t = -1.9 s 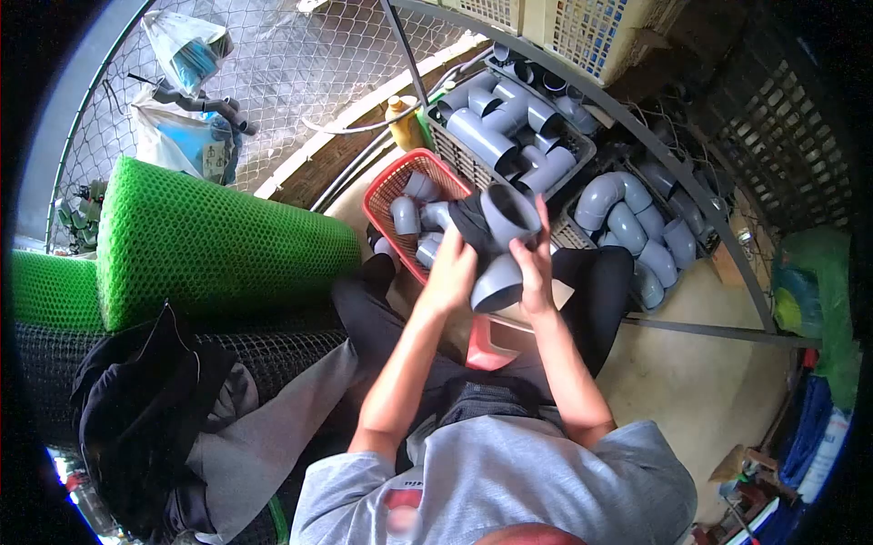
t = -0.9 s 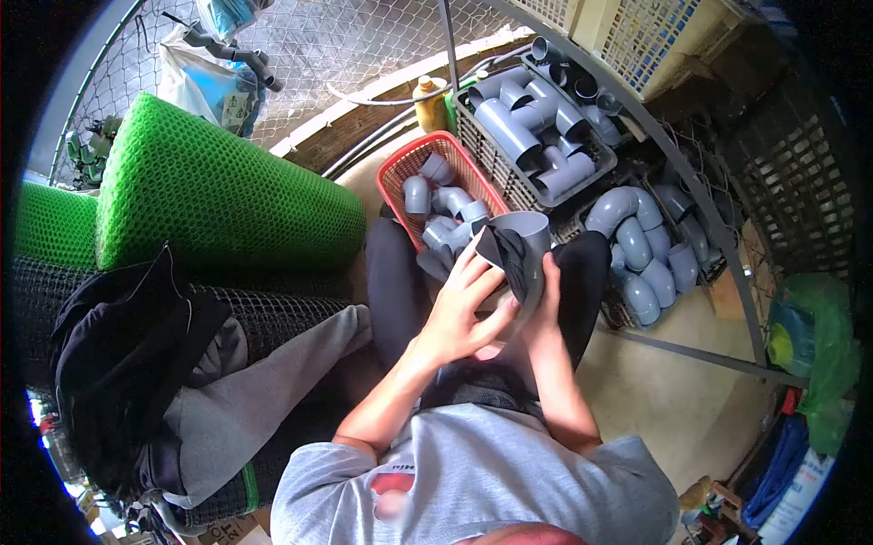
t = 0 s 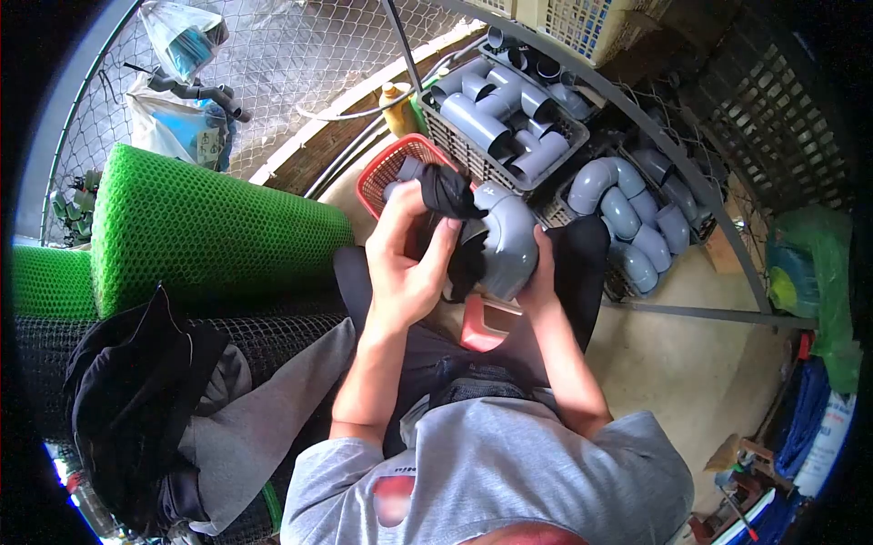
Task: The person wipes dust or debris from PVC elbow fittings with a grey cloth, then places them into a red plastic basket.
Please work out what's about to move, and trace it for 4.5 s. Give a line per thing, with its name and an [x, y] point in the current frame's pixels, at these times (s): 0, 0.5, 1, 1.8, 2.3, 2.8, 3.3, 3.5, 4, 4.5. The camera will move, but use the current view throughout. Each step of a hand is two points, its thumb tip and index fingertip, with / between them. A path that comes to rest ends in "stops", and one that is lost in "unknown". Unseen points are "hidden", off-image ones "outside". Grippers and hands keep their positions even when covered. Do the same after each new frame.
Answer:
grey PVC elbow fitting: [505, 243] [499, 233] [458, 234] [461, 273] [450, 258] [427, 207] [421, 189] stops
dark grey cloth: [452, 211] [527, 229] [466, 271] [479, 223] [471, 242] [487, 256] [491, 228] [465, 213] [432, 203] [428, 216]
left hand: [456, 223]/[453, 198] [448, 244]/[452, 229] [448, 248]/[468, 236] [478, 297]/[431, 229] [458, 265]/[420, 229] [415, 196]/[415, 211] [447, 194]/[452, 206] [457, 208]/[464, 198] [424, 199]/[428, 199] [420, 213]/[424, 213]
right hand: [545, 223]/[500, 218] [563, 227]/[524, 203] [522, 239]/[524, 204] [478, 234]/[474, 209] [459, 251]/[472, 209] [499, 240]/[488, 237] [502, 218]/[492, 217] [479, 202]/[474, 196] [562, 80]/[565, 84] [585, 68]/[586, 70]

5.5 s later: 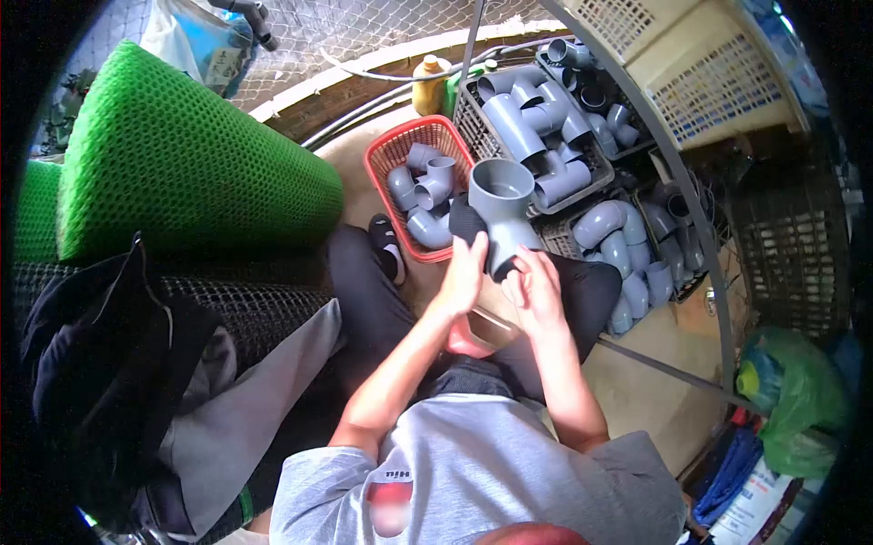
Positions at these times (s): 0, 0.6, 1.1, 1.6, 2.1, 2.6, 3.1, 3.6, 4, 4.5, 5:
dark grey cloth: [467, 225] [505, 288] [486, 285] [486, 256] [525, 258] [573, 244] [556, 236] [541, 245] [533, 220] [498, 275] [528, 197]
grey PVC elbow fitting: [505, 215] [498, 212] [466, 205] [537, 226] [551, 203] [542, 203] [529, 218] [522, 211] [552, 216] [553, 230] [554, 238]
left hand: [477, 231]/[479, 219] [508, 256]/[520, 250] [477, 227]/[470, 211] [537, 276]/[522, 227] [545, 306]/[540, 252] [566, 286]/[574, 233] [539, 252]/[555, 218] [541, 264]/[550, 230] [552, 286]/[569, 251] [499, 191]/[513, 187] [551, 199]/[551, 146]
right hand: [524, 248]/[521, 255] [517, 280]/[525, 272] [495, 291]/[488, 279] [544, 278]/[569, 201] [547, 246]/[587, 206] [572, 254]/[586, 216] [552, 255]/[575, 219] [570, 249]/[547, 208] [528, 307]/[571, 228] [532, 306]/[586, 247] [525, 305]/[587, 253]

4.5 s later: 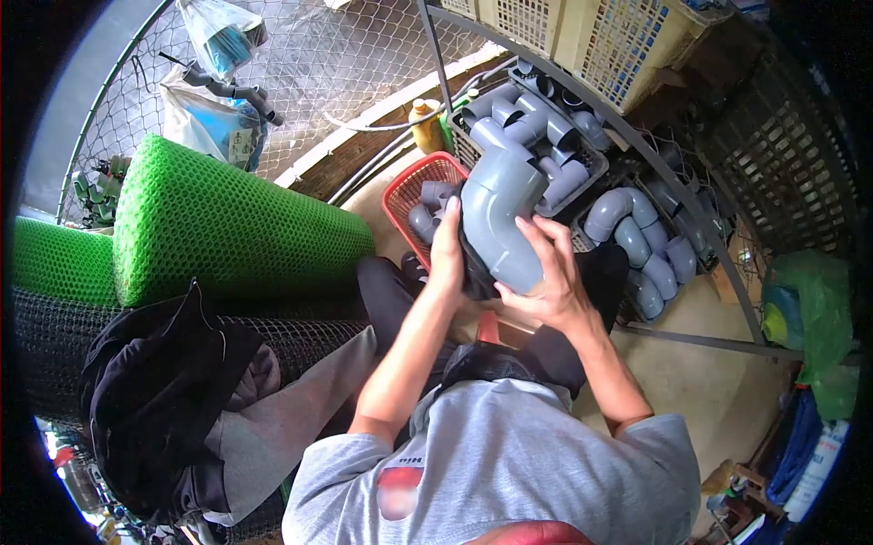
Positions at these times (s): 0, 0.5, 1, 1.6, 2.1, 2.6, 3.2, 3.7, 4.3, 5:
dark grey cloth: [473, 268] [470, 197] [480, 246] [476, 223] [465, 228] [510, 256] [495, 229] [493, 249] [510, 254] [483, 244]
grey PVC elbow fitting: [501, 218] [500, 224] [511, 225] [513, 247] [503, 266] [504, 238] [541, 221] [521, 222] [540, 225] [520, 231]
left hand: [451, 199]/[474, 194] [486, 193]/[482, 151] [470, 208]/[488, 193] [468, 211]/[486, 167] [470, 220]/[487, 185] [514, 252]/[518, 228] [501, 201]/[479, 144] [484, 194]/[512, 204] [495, 220]/[512, 229] [496, 252]/[500, 270]
right hand: [505, 288]/[522, 222] [498, 288]/[518, 225] [507, 286]/[521, 235] [522, 303]/[537, 215] [503, 323]/[517, 234] [489, 303]/[522, 218] [538, 280]/[562, 205] [508, 276]/[541, 216] [533, 265]/[561, 226] [513, 258]/[546, 210]

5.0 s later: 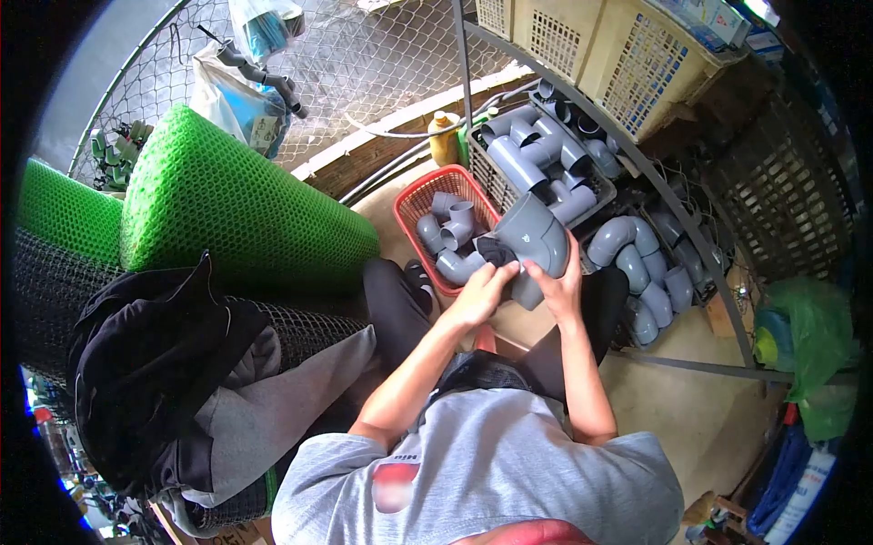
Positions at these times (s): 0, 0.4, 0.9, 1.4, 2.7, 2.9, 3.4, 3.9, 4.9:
dark grey cloth: [496, 252] [501, 257] [510, 247] [527, 256] [539, 255] [538, 272] [555, 273] [538, 253] [531, 295]
grey PVC elbow fitting: [533, 243] [535, 240] [549, 262] [564, 250] [575, 282] [581, 271] [594, 272] [583, 267] [567, 274]
left hand: [509, 260]/[510, 278] [527, 274]/[523, 275] [497, 221]/[533, 224] [527, 259]/[528, 218] [532, 240]/[557, 240] [536, 273]/[550, 250] [551, 281]/[561, 265] [539, 266]/[551, 245] [523, 321]/[529, 311]
right hand: [525, 267]/[559, 225] [543, 256]/[563, 225] [523, 289]/[541, 243] [560, 267]/[544, 238] [593, 282]/[553, 258] [598, 273]/[556, 240] [591, 285]/[566, 258] [574, 266]/[577, 248] [609, 287]/[567, 257]

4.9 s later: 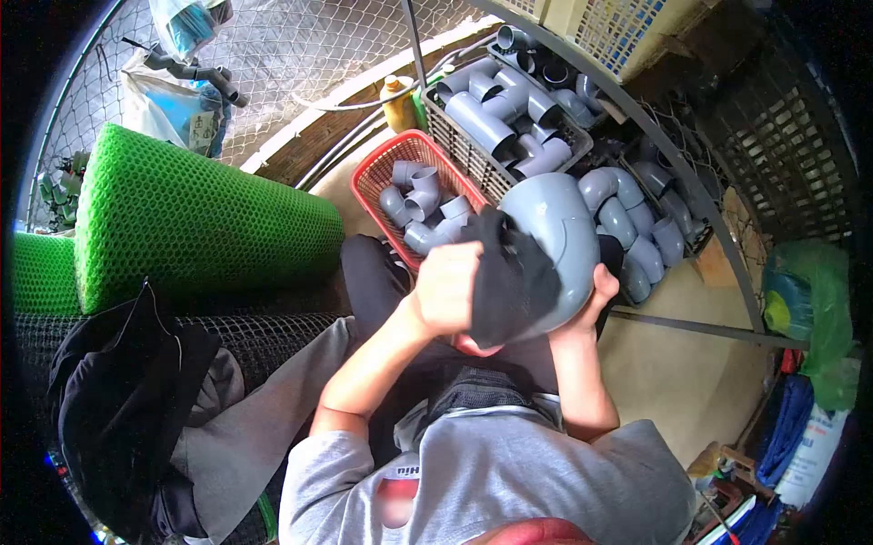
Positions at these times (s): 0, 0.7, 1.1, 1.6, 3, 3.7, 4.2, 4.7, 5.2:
dark grey cloth: [510, 279] [446, 263] [447, 258] [422, 244] [468, 263] [455, 261] [459, 235] [457, 225] [505, 255]
grey PVC elbow fitting: [552, 245] [500, 252] [509, 250] [553, 265] [504, 285] [505, 246] [550, 217] [537, 210] [569, 210]
left hand: [502, 313]/[510, 301] [462, 266]/[467, 256] [478, 260]/[477, 243] [457, 278]/[441, 225] [477, 251]/[482, 238] [519, 291]/[525, 264] [520, 301]/[545, 262] [512, 294]/[511, 275] [499, 260]/[511, 235]
right hand: [606, 260]/[550, 224] [507, 288]/[519, 213] [497, 287]/[551, 195] [561, 294]/[552, 216] [499, 311]/[506, 217] [507, 258]/[519, 227] [578, 243]/[557, 202] [567, 225]/[543, 193] [613, 215]/[550, 190]

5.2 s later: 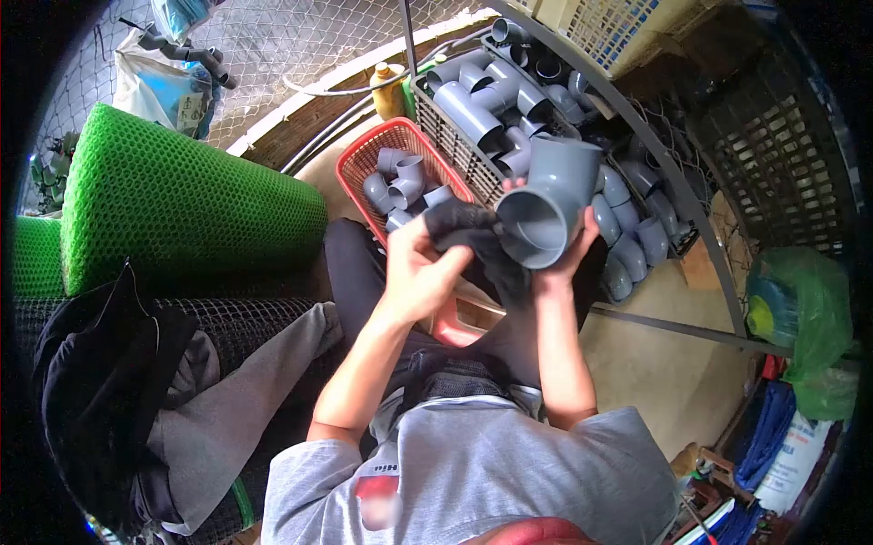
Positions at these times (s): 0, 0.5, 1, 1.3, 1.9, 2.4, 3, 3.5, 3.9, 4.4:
dark grey cloth: [480, 243] [512, 201] [475, 238] [458, 255] [430, 283] [393, 228] [518, 216] [467, 197] [472, 226] [459, 291]
grey PVC elbow fitting: [550, 202] [510, 239] [499, 216] [490, 218] [495, 231] [484, 232] [480, 259] [413, 238] [404, 238] [403, 227]
left hand: [474, 248]/[487, 223] [513, 244]/[539, 206] [486, 311]/[502, 259] [461, 285]/[492, 237] [433, 265]/[454, 230] [408, 217]/[391, 190] [496, 267]/[489, 209] [428, 280]/[360, 214] [397, 280]/[354, 183] [379, 237]/[352, 159]
right hand: [595, 209]/[532, 181] [546, 230]/[504, 192] [524, 239]/[503, 200] [519, 264]/[517, 197] [461, 257]/[526, 183] [464, 244]/[511, 201] [472, 249]/[514, 208] [481, 252]/[491, 219] [492, 312]/[508, 253] [436, 352]/[431, 315]

